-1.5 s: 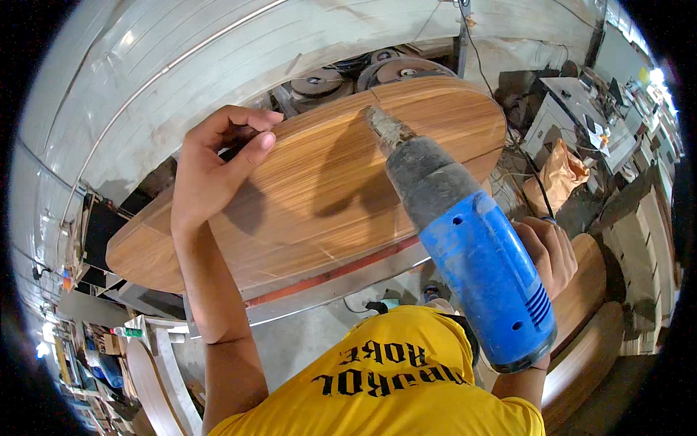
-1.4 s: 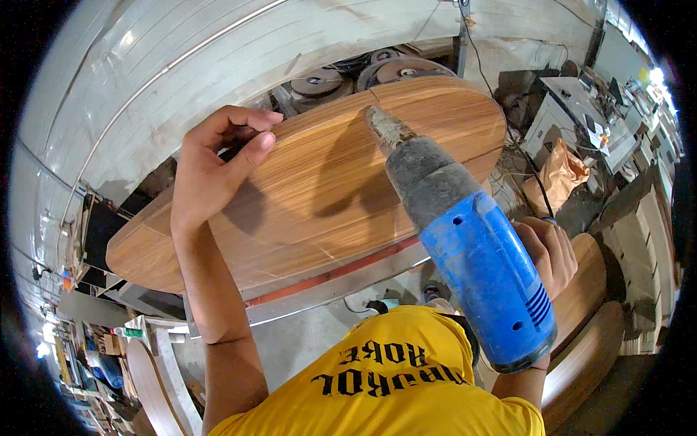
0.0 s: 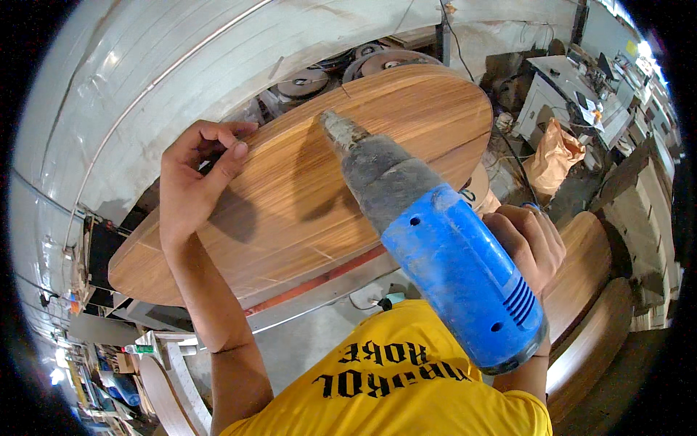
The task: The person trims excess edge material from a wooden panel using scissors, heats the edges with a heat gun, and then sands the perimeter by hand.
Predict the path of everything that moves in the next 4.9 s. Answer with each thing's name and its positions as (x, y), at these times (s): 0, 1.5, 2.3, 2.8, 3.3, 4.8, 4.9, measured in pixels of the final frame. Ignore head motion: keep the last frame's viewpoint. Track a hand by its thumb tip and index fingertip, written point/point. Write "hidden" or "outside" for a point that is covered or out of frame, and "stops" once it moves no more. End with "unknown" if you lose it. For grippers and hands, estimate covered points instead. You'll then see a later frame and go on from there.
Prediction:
oval wooden panel: (305, 194) (272, 218) (278, 209) (282, 207) (282, 208) (286, 206) (287, 205)
blue heat gun: (441, 240) outside outside outside outside outside outside
left hand: (244, 147)/(236, 145) (262, 156)/(257, 145) (258, 146)/(257, 140) (254, 147)/(255, 141) (257, 148)/(257, 145) (249, 152)/(246, 142) (249, 151)/(247, 141)
right hand: (472, 224)/(490, 214) outside outside outside outside outside outside

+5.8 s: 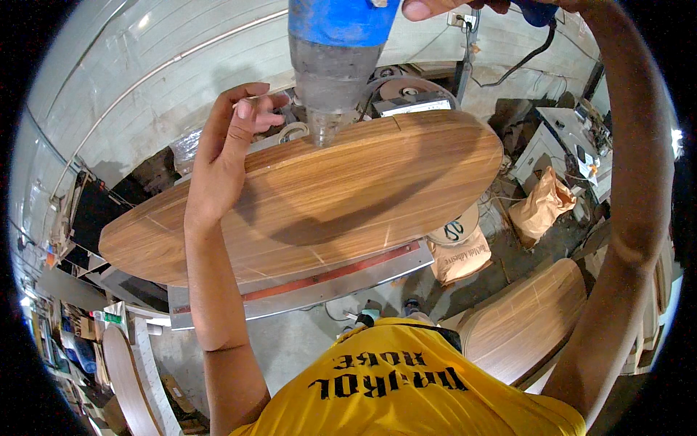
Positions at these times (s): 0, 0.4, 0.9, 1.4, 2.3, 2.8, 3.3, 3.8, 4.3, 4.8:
oval wooden panel: (307, 202) (310, 202) (321, 195) (313, 200) (281, 205) (269, 213) (264, 215) (312, 206) (305, 205) (288, 206)
blue heat gun: (340, 27) (322, 33) (405, 32) (466, 16) (378, 125) (423, 107) (415, 110) (374, 138) (457, 112) (459, 101)
left hand: (247, 98)/(268, 90) (237, 95)/(266, 84) (247, 93)/(276, 86) (272, 85)/(286, 88) (270, 91)/(248, 77) (262, 79)/(242, 75) (265, 77)/(245, 79) (275, 68)/(251, 70) (269, 59)/(243, 74) (254, 59)/(242, 74)
right hand: (404, 27)/outside (401, 42)/outside (471, 37)/(498, 11) (482, 34)/outside (432, 135)/(397, 84) (465, 129)/(441, 79) (462, 133)/(436, 86) (415, 131)/(403, 82) (479, 134)/(476, 93) (488, 131)/(480, 79)

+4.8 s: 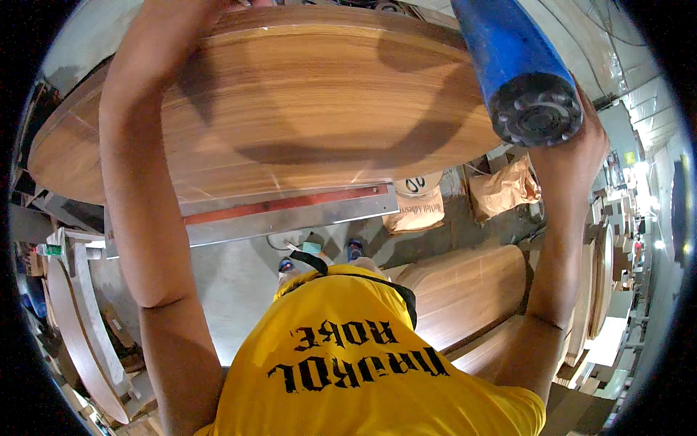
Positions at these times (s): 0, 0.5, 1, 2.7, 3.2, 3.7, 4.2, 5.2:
oval wooden panel: (272, 109) (264, 116) (302, 98) (378, 111) (370, 109) (368, 109) (371, 111) (357, 107)
blue heat gun: (514, 60) (387, 43) (532, 87) hidden (585, 53) (582, 36) (582, 38) (587, 95)
right hand: (530, 103)/(548, 53) (448, 79)/outside (546, 126)/(567, 89) unknown

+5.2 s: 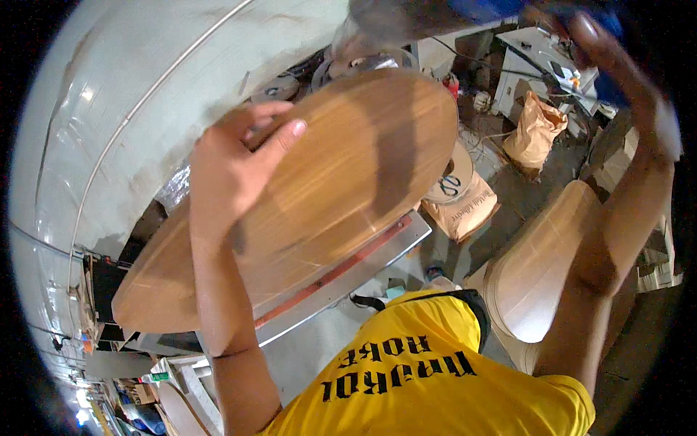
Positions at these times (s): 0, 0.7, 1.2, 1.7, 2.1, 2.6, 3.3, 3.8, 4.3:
oval wooden panel: (296, 202) (300, 184) stops
blue heat gun: (468, 13) (443, 184) (416, 190) (403, 197) (427, 190) (462, 175) (475, 167) (435, 191) (407, 213)
left hand: (308, 117)/(289, 105) (290, 80)/(279, 76) (268, 59)/(272, 65) (260, 62)/(266, 63) (261, 62)/(267, 65) (263, 62)/(268, 66) (261, 66)/(268, 69) stops
right hand: (589, 55)/(593, 30) (448, 192)/(454, 171) (430, 198)/(441, 178) (426, 202)/(438, 187) (437, 199)/(450, 177) (464, 209)/(466, 185) (480, 209)/(472, 181) (448, 221)/(457, 191) (428, 217)/(437, 200)

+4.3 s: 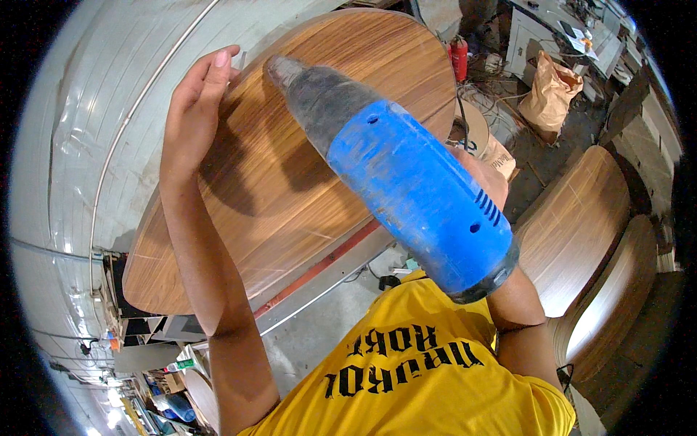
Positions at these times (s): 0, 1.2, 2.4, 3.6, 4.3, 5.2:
oval wooden panel: (289, 167) (277, 193) (259, 200) (269, 227) (274, 211) (279, 184)
blue heat gun: (401, 180) hidden outside outside outside outside
left hand: (223, 54)/(238, 51) (303, 129)/(278, 102) (343, 162)/(244, 81) (351, 199)/(285, 153) (343, 187)/(276, 151) (297, 123)/(246, 97)

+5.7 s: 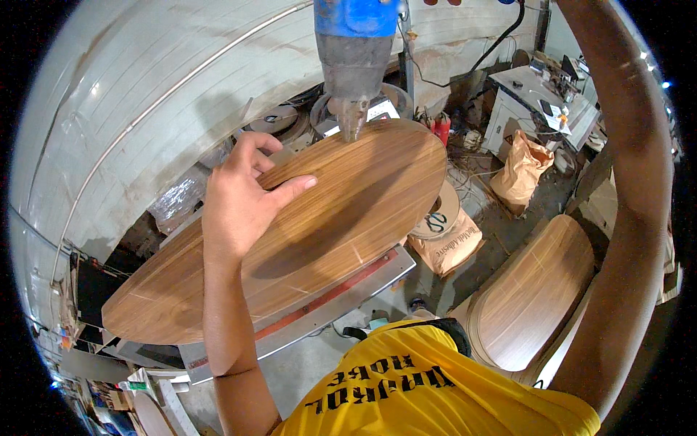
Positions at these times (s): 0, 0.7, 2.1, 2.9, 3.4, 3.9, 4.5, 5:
oval wooden panel: (285, 234) (280, 235) (300, 248) (292, 306) (289, 339) (317, 203) (276, 237) (270, 229)
blue heat gun: (355, 27) (291, 38) (497, 171) (441, 200) (441, 200) (441, 200) hidden hidden
flat gray sanding block: hidden hidden (410, 222) (410, 222) (421, 235) (489, 139) (372, 130) (362, 134)
left hand: (308, 181)/(271, 151) (303, 180)/(270, 148) (142, 192)/(148, 207) unknown
right hand: outside outside (484, 179)/(487, 183) (422, 220)/(430, 217) (414, 247)/(420, 239) (492, 167)/(491, 134) (412, 145)/(392, 111) (404, 151)/(380, 112)

